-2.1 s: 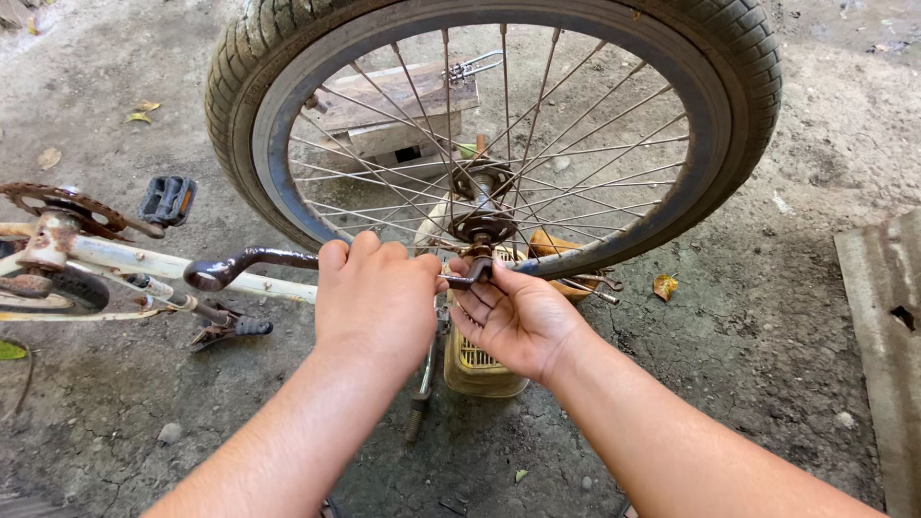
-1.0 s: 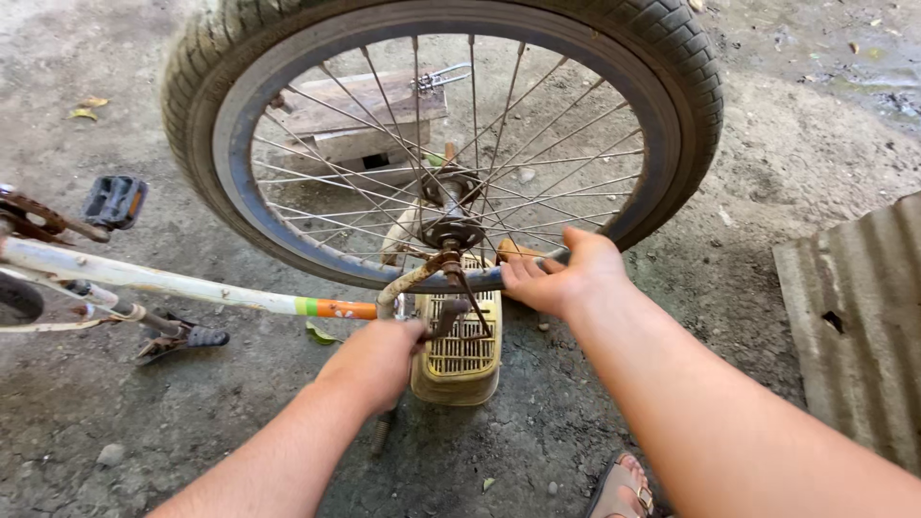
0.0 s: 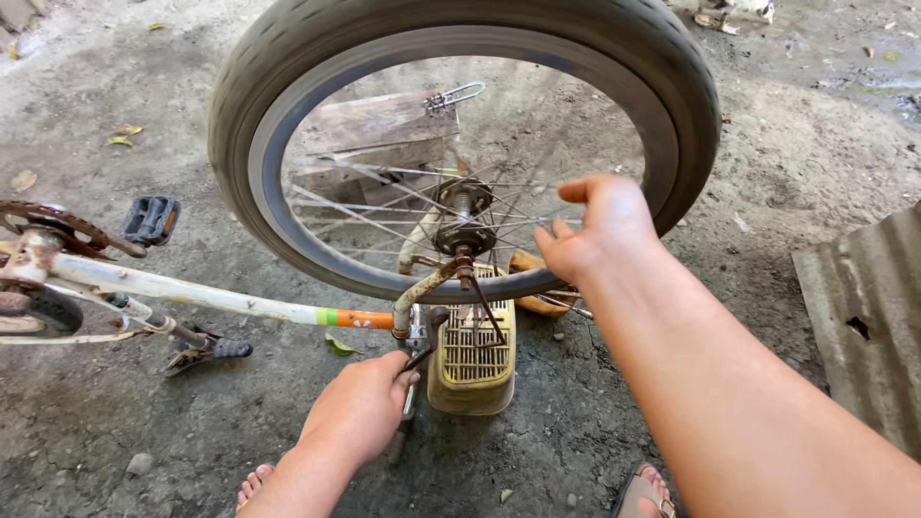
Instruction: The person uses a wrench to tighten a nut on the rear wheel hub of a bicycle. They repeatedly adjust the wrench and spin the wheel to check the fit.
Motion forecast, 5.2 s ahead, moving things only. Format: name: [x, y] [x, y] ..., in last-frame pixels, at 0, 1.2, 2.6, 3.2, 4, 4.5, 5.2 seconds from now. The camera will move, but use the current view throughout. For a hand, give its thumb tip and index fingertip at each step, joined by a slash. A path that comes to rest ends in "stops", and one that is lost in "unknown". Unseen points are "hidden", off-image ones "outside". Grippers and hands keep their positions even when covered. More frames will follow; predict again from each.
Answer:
dark offset ring wrench: [386, 377] [341, 335] [323, 297] [397, 334] [468, 330] [401, 357] [318, 300]
spoked bicycle wheel with tire: [463, 167] [428, 158] stops
left hand: [410, 376]/[403, 381] [413, 321]/[393, 337] [415, 292]/[402, 310] [420, 310]/[419, 317] [511, 318]/[518, 311] [434, 344]/[433, 343] [395, 310]/[393, 312]
right hand: [568, 200]/[594, 213] [476, 270]/[462, 278] [468, 270]/[465, 272] [452, 270]/[460, 271] [434, 275]/[481, 248] [473, 289]/[472, 292] [472, 270]/[457, 276]

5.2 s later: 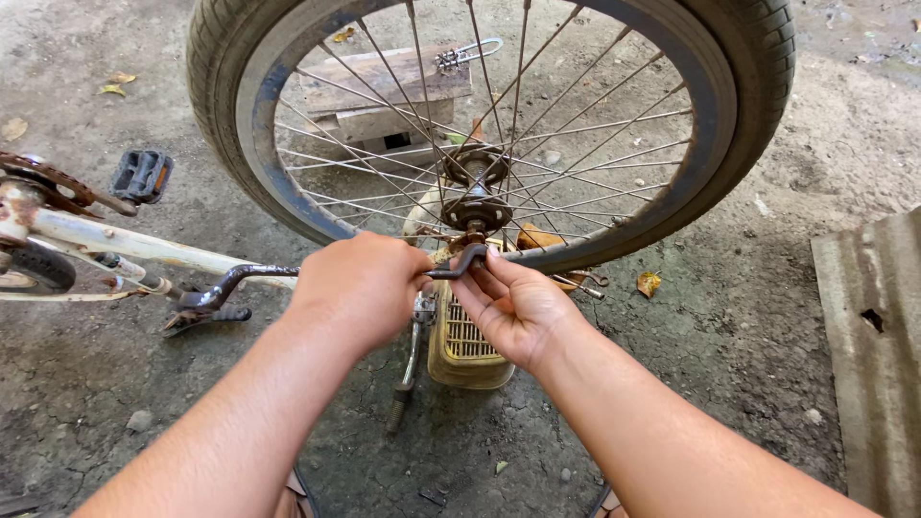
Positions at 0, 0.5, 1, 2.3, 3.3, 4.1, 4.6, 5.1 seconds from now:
dark offset ring wrench: [334, 273] [460, 309] [472, 319] [337, 285] [338, 267] [474, 311] [426, 338] [349, 303]
left hand: [415, 289]/[412, 290] [474, 301]/[479, 290] [512, 310]/[517, 311] [407, 296]/[417, 285] [418, 287]/[417, 274] [501, 294]/[505, 282] [449, 335]/[443, 327] [410, 309]/[396, 310]
right hand: [495, 251]/[478, 255] [452, 249]/[488, 237] [441, 257]/[491, 239] [492, 253]/[477, 257] [491, 249]/[480, 254] [459, 253]/[472, 267] [477, 278]/[460, 283] [492, 264]/[462, 268]

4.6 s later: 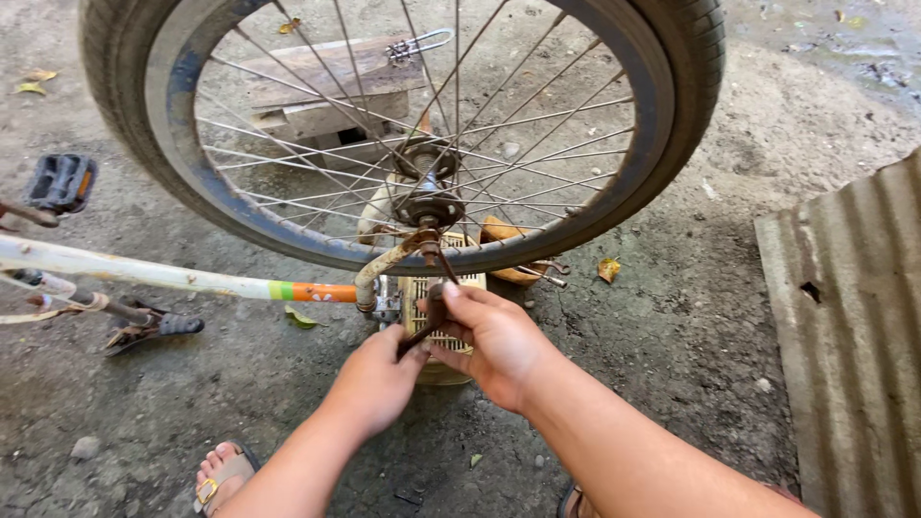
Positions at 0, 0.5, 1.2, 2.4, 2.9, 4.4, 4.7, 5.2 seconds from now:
dark offset ring wrench: [401, 350] [319, 319] [314, 283] [336, 330] [308, 282] [303, 282] [305, 279] [310, 268]
left hand: [426, 345]/[419, 337] [381, 322]/[368, 323] [371, 292]/[367, 284] [385, 330]/[392, 311] [371, 291]/[383, 288] [389, 296]/[379, 290] [388, 295]/[379, 289] [386, 284]/[378, 283]
right hand: [449, 288]/[434, 293] [465, 272]/[434, 278] [464, 257]/[438, 259] [468, 275]/[446, 278] [465, 255]/[446, 256] [472, 264]/[447, 265] [474, 261]/[448, 259] [476, 259]/[452, 258]

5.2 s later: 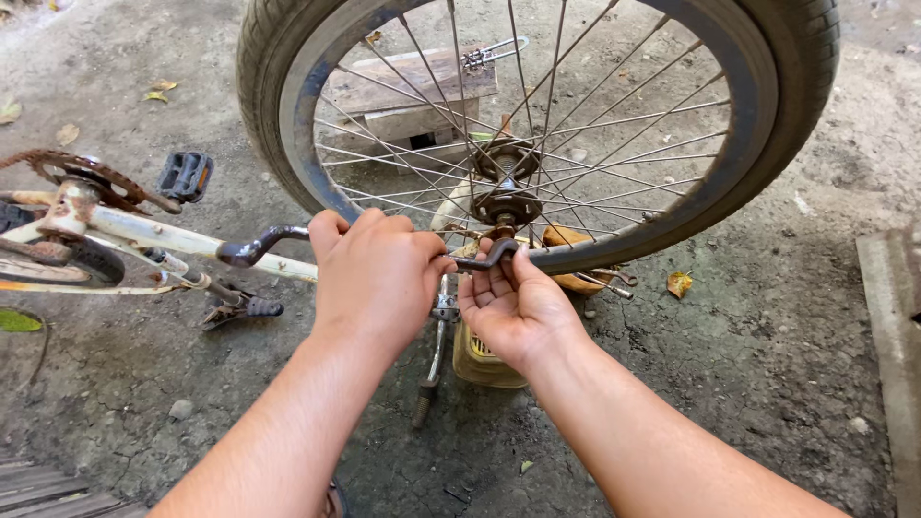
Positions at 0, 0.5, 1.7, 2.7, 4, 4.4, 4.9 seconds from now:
dark offset ring wrench: [367, 248] [488, 297] [371, 269] [509, 311] [370, 264] [463, 303] [470, 301]
left hand: [439, 267]/[431, 266] [515, 302]/[510, 297] [444, 278]/[431, 275] [519, 317]/[524, 303] [430, 274]/[426, 266] [465, 314]/[465, 310] [465, 318]/[469, 301]
right hand: [526, 248]/[502, 246] [479, 238]/[490, 236] [520, 248]/[499, 247] [488, 249]/[526, 239] [516, 241]/[506, 243] [481, 252]/[491, 252] [500, 243]/[520, 242]

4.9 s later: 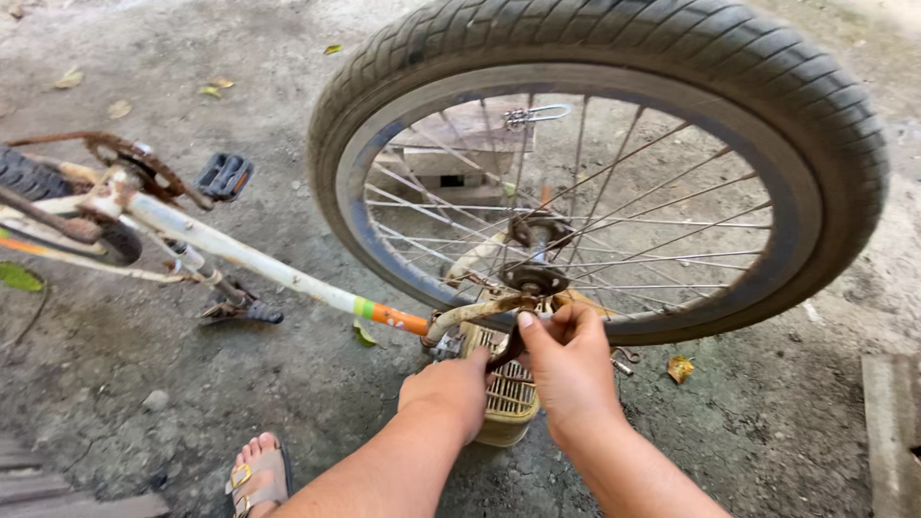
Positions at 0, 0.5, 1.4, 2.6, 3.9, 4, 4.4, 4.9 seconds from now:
dark offset ring wrench: [486, 368] [438, 376] [430, 325] [408, 314] [512, 385] [513, 391] [432, 372] [425, 351]
left hand: [478, 384]/[484, 366] [465, 387]/[468, 375] [465, 348]/[473, 349] [446, 351]/[459, 336] [521, 397]/[527, 375] [529, 414]/[545, 394] [456, 379]/[459, 361] [439, 359]/[446, 348]
right hand: [527, 317]/[547, 318] [558, 334]/[542, 333] [561, 305]/[542, 315] [540, 305]/[531, 314] [522, 331]/[546, 344] [513, 345]/[542, 356] [542, 325]/[536, 323] [562, 300]/[560, 290]

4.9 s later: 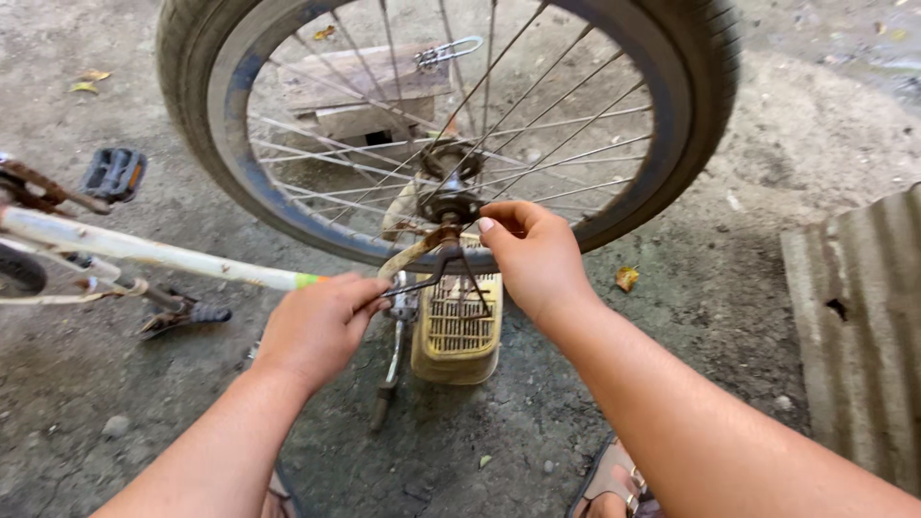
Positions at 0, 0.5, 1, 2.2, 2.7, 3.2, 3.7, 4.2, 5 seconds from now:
dark offset ring wrench: [363, 302] [373, 329] [365, 284] [370, 301] [365, 298] [365, 289] [375, 295] [382, 326] [327, 280]
spoked bicycle wheel with tire: [449, 122] [490, 130] [475, 141] [498, 147] [495, 152] [478, 156] [477, 134] stops
left hand: [378, 307]/[384, 295] [384, 328]/[385, 324] [374, 283]/[377, 278] [380, 308]/[384, 299] [379, 295]/[380, 289] [377, 287]/[380, 281] [388, 291]/[390, 286] [413, 328]/[419, 319] [398, 284]/[399, 283]
right hand: [483, 225]/[482, 217] [615, 110]/[669, 5] [607, 187]/[720, 49] [509, 179]/[553, 5] [503, 163]/outside [541, 186]/[608, 171] [611, 111]/[590, 139] [504, 240]/[488, 256] [479, 247]/[460, 257]

